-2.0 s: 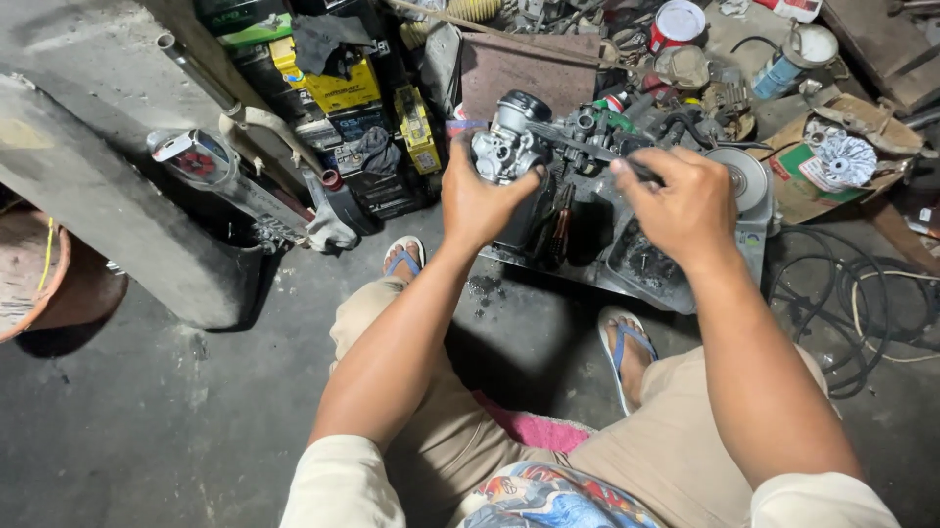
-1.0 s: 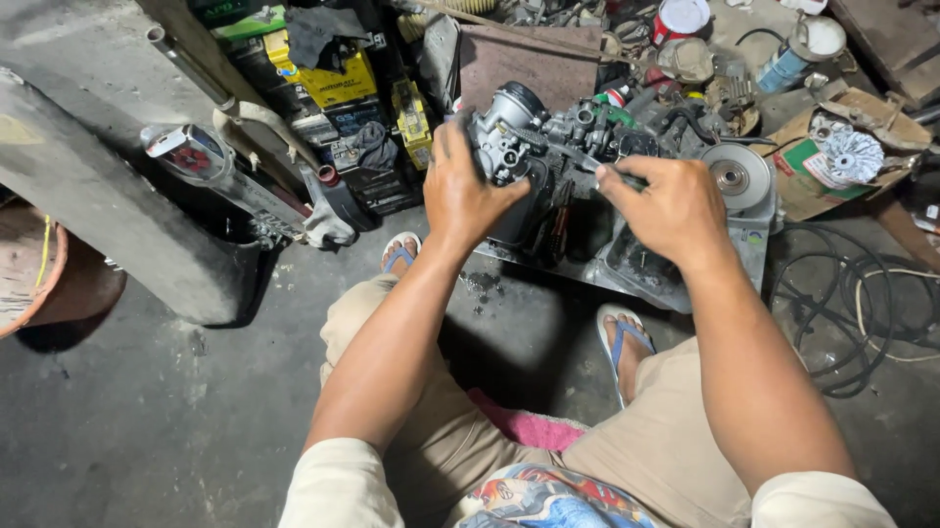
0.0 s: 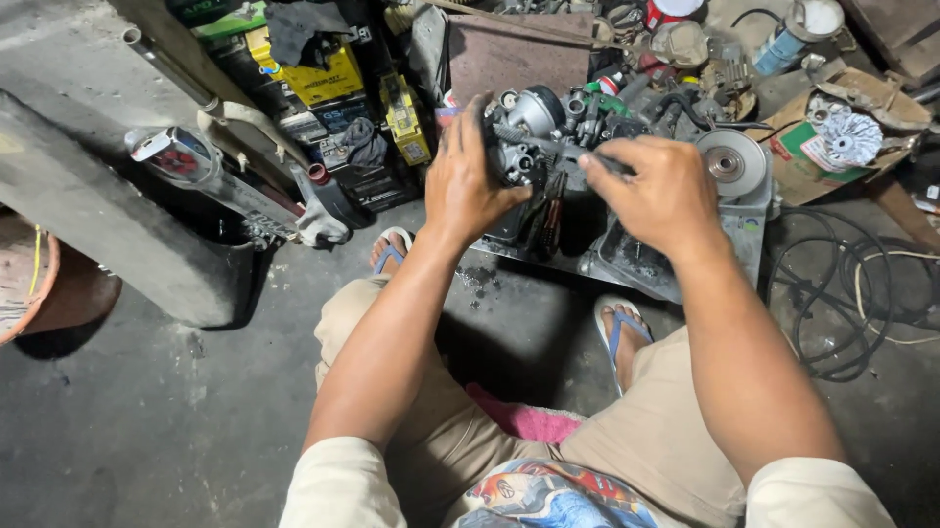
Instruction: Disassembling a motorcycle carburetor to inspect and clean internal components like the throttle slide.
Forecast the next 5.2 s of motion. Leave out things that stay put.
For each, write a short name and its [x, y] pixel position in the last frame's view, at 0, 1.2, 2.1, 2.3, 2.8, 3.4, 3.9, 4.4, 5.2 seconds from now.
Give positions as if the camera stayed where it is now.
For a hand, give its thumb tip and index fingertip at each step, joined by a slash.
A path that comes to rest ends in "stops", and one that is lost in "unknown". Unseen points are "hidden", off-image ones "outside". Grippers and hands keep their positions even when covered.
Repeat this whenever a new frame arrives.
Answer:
silver carburetor with black cap: [523, 135] [527, 136] [499, 119] [506, 122] [510, 122] [510, 123] [510, 124] [510, 119] [512, 117]
gray and green toothbrush: [561, 150] [575, 147] [573, 138] [569, 140] [573, 140] [573, 141] [574, 142] [572, 137] [566, 130]
left hand: [533, 197]/[483, 95] [536, 200]/[481, 83] [527, 169]/[434, 76] [530, 179]/[448, 76] [530, 181]/[452, 77] [529, 184]/[454, 78] [529, 185]/[455, 77] [530, 179]/[451, 73] [535, 176]/[450, 70]
right hand: [584, 160]/[595, 151] [600, 159]/[615, 148] [598, 157]/[610, 154] [593, 158]/[603, 156] [597, 157]/[604, 157] [599, 159]/[607, 156] [598, 158]/[608, 156] [595, 156]/[608, 140] [592, 156]/[599, 138]

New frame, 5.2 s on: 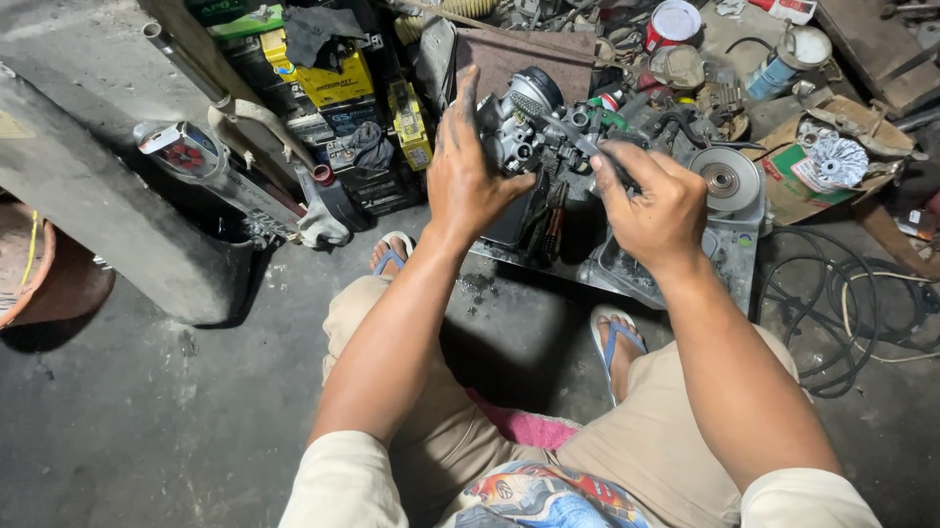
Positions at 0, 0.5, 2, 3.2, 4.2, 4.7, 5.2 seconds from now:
gray and green toothbrush: [573, 135] [574, 135] [573, 144] [579, 154] [581, 147] [581, 143] [583, 137]
left hand: [538, 180]/[463, 73] [535, 179]/[463, 72] [534, 178]/[463, 70] [542, 186]/[485, 77] [540, 167]/[455, 78] [532, 161]/[448, 74] [551, 178]/[482, 76]

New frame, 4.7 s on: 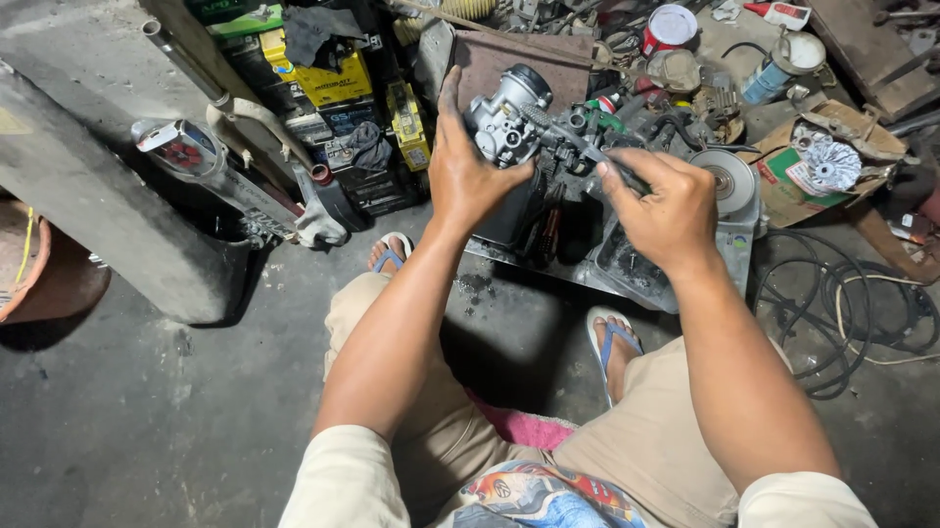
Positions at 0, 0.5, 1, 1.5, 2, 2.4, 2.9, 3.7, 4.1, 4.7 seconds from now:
silver carburetor with black cap: [508, 117] [533, 127] [541, 126] [564, 127] [564, 129] [548, 119] [546, 122] [548, 126] [560, 131] [562, 136]
gray and green toothbrush: [580, 144] [582, 137] [611, 85] [623, 62] [637, 53] [658, 86] [618, 134] [605, 134] [614, 137] [613, 137]
left hand: [531, 161]/[448, 74] [550, 179]/[482, 76] [545, 185]/[497, 82] [586, 181]/[510, 74] [545, 130]/[549, 141] [554, 139]/[530, 130] [571, 150]/[501, 104] [563, 161]/[507, 90] [566, 166]/[522, 95] [571, 176]/[517, 99]
right hand: [603, 166]/[610, 153] [601, 160]/[608, 143] [598, 120]/[616, 129] [586, 116]/[593, 113] [591, 123]/[601, 84] [677, 105]/[656, 137] [632, 149]/[638, 136] [623, 153]/[629, 146] stops

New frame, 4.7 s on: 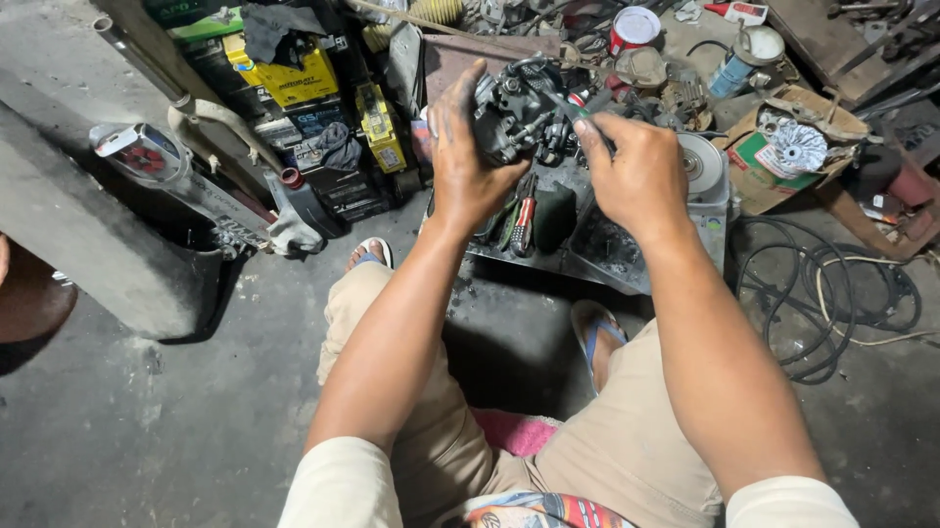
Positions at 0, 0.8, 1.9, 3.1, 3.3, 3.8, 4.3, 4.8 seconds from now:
silver carburetor with black cap: [517, 110] [490, 96] [488, 66] [503, 78] [504, 80] [494, 77] stops
gray and green toothbrush: [567, 107] [570, 101] [531, 98] [558, 104] [555, 116] [551, 92] [544, 86] [556, 80]
left hand: [532, 155]/[466, 70] [514, 127]/[428, 59] [505, 98]/[436, 29] [517, 109]/[454, 35] [513, 116]/[456, 33] [504, 105]/[444, 23] stops
right hand: [578, 126]/[586, 122] [592, 125]/[593, 109] [543, 118]/[542, 101] [583, 124]/[578, 106] [580, 135]/[575, 117] [569, 118]/[573, 99] [568, 109]/[570, 93] [577, 106]/[578, 94]

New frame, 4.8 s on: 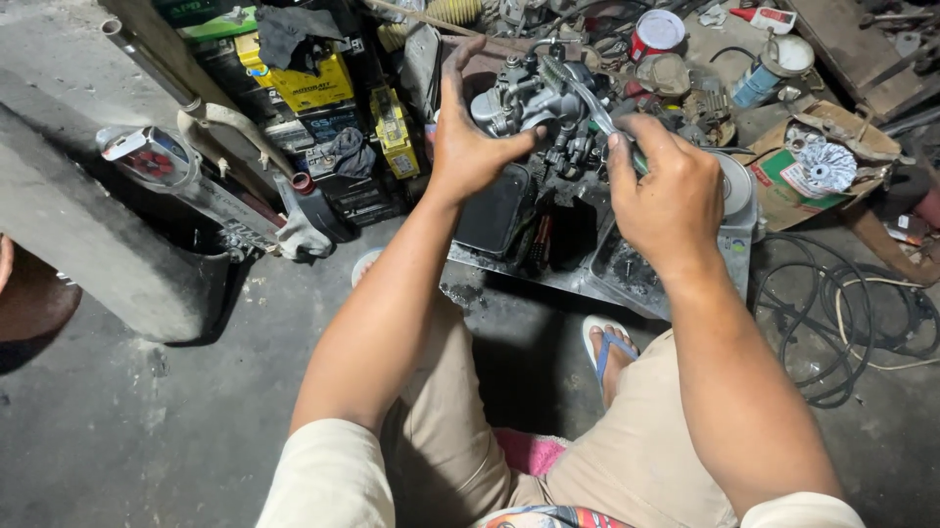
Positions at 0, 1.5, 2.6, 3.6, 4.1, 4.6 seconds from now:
silver carburetor with black cap: [532, 97] [530, 83] [512, 101] [521, 101] [507, 90] [517, 95]
gray and green toothbrush: [595, 109] [569, 128] [557, 140] [560, 134] [569, 117] [581, 135]
left hand: [539, 127]/[476, 41] [549, 114]/[475, 45] [538, 132]/[463, 64] [540, 135]/[469, 61] [527, 122]/[449, 67] [533, 129]/[460, 53]
right hand: [617, 138]/[618, 124] [583, 153]/[582, 145] [569, 161]/[567, 158] [567, 155]/[568, 150] [576, 148]/[579, 138] [595, 154]/[595, 138]

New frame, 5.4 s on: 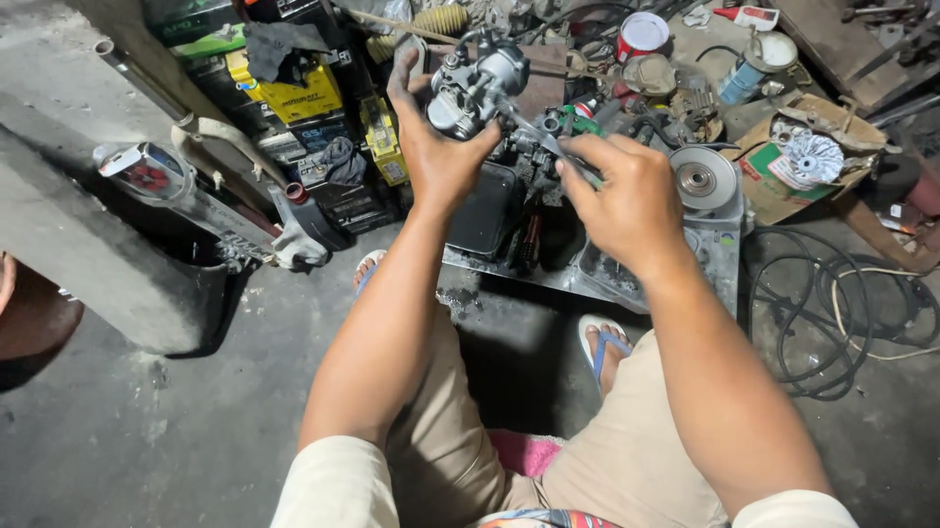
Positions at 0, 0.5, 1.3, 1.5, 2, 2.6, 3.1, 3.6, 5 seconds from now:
silver carburetor with black cap: [474, 88] [471, 90] [477, 96] [456, 90] [472, 93] [483, 99] [482, 98] [476, 92] [549, 138]
gray and green toothbrush: [543, 141] [547, 111] [541, 105] [544, 113] [545, 111] [556, 111] [560, 112] [612, 77] hidden
left hand: [490, 122]/[412, 53] [489, 120]/[409, 55] [488, 115]/[425, 85] [458, 100]/[412, 96] [485, 116]/[421, 85] [507, 130]/[429, 63] [503, 130]/[423, 66] [487, 122]/[412, 61] [557, 175]/[521, 93]
right hand: [562, 163]/[561, 144] [570, 141]/[573, 117] [564, 132]/[568, 111] [576, 140]/[577, 119] [565, 135]/[570, 114] [579, 137]/[583, 117] [584, 136]/[587, 116] [601, 116]/[603, 133] [585, 111]/[577, 131]

